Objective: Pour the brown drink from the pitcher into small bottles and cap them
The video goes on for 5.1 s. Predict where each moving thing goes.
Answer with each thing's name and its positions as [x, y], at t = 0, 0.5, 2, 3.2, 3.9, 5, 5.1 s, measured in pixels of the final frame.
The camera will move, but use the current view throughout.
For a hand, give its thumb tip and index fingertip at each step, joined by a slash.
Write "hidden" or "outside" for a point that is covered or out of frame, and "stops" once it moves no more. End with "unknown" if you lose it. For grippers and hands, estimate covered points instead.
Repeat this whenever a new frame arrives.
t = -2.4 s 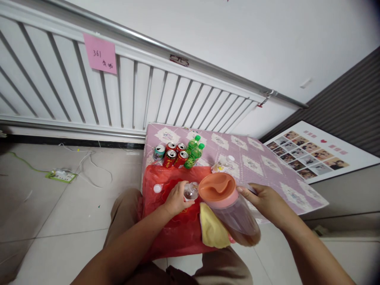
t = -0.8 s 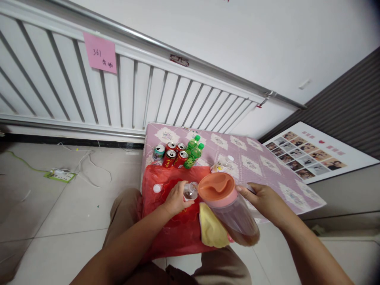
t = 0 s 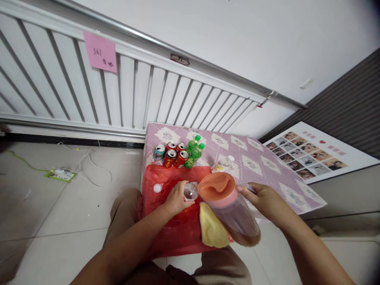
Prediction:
clear pitcher with orange lid: [229, 210] [229, 209] [226, 207] [212, 170] stops
left hand: [192, 201]/[189, 182] [192, 201]/[188, 182] [191, 201]/[188, 182] [191, 203]/[186, 183] [190, 202]/[186, 183] [159, 191]/[161, 188] [159, 191]/[161, 189]
right hand: [233, 187]/[248, 200] [233, 187]/[247, 199] [240, 188]/[245, 202] [230, 174]/[224, 182] [232, 192]/[230, 189] [208, 230]/[202, 227] [206, 230]/[201, 229]

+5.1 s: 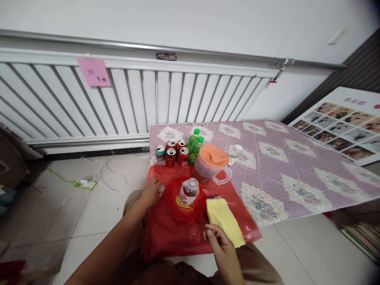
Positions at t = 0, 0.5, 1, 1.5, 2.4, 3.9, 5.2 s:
white bottle cap: [161, 188] [165, 193] [190, 227] [212, 198] [195, 184] stops
left hand: [162, 191]/[163, 189] [165, 195]/[166, 189] [187, 235]/[193, 221] [186, 202]/[182, 182] [192, 196]/[189, 180] [190, 196]/[189, 180] [154, 169]/[150, 164]
right hand: [208, 229]/[205, 227] [199, 229]/[197, 227] [194, 227]/[188, 221] [207, 199]/[208, 193] [197, 188]/[187, 179] [191, 185]/[195, 175] [191, 185]/[194, 178]

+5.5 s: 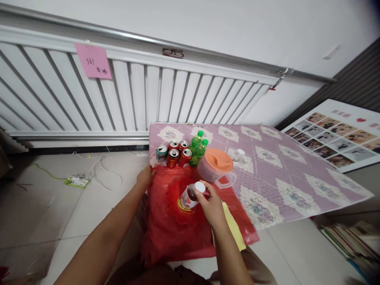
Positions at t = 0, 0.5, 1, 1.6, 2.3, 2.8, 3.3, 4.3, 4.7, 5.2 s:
yellow cloth: [232, 227] [232, 227] [232, 227] [236, 237] [253, 239] [307, 254] [256, 208] [268, 234] [259, 231] [274, 241]
left hand: [156, 170]/[152, 169] [154, 168]/[152, 169] [166, 181]/[167, 174] [192, 202]/[188, 179] [195, 200]/[195, 186] [195, 200]/[195, 186] unknown
right hand: [196, 190]/[198, 182] [196, 190]/[198, 183] [196, 190]/[198, 181] [219, 215]/[223, 204] [228, 225]/[228, 213] [261, 222]/[258, 210] [200, 191]/[196, 174] [213, 200]/[212, 189] [206, 203]/[209, 188] [212, 206]/[215, 191]

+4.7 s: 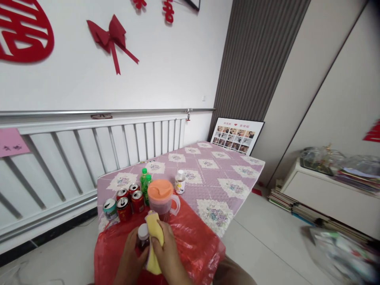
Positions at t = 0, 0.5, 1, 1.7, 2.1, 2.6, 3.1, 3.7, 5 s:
small clear plastic bottle: [144, 241] [146, 240] [142, 246] [145, 244] [143, 247] stops
white bottle cap: [143, 231] [145, 230] [142, 237] [145, 235] [142, 239] stops
yellow cloth: [154, 241] [158, 242] [153, 242] [157, 244] [153, 245] [153, 248] stops
left hand: [148, 243]/[144, 229] [147, 248]/[147, 225] [148, 249]/[143, 234] [145, 254]/[147, 230] [147, 250]/[141, 234] [146, 252]/[142, 232] [147, 253]/[141, 233] [143, 253]/[141, 228] [144, 257]/[140, 234]
right hand: [157, 239]/[156, 220] [161, 238]/[162, 220] [157, 243]/[157, 221] [160, 242]/[158, 224] [157, 248]/[154, 227] [157, 252]/[154, 228] [157, 255]/[153, 230] stops

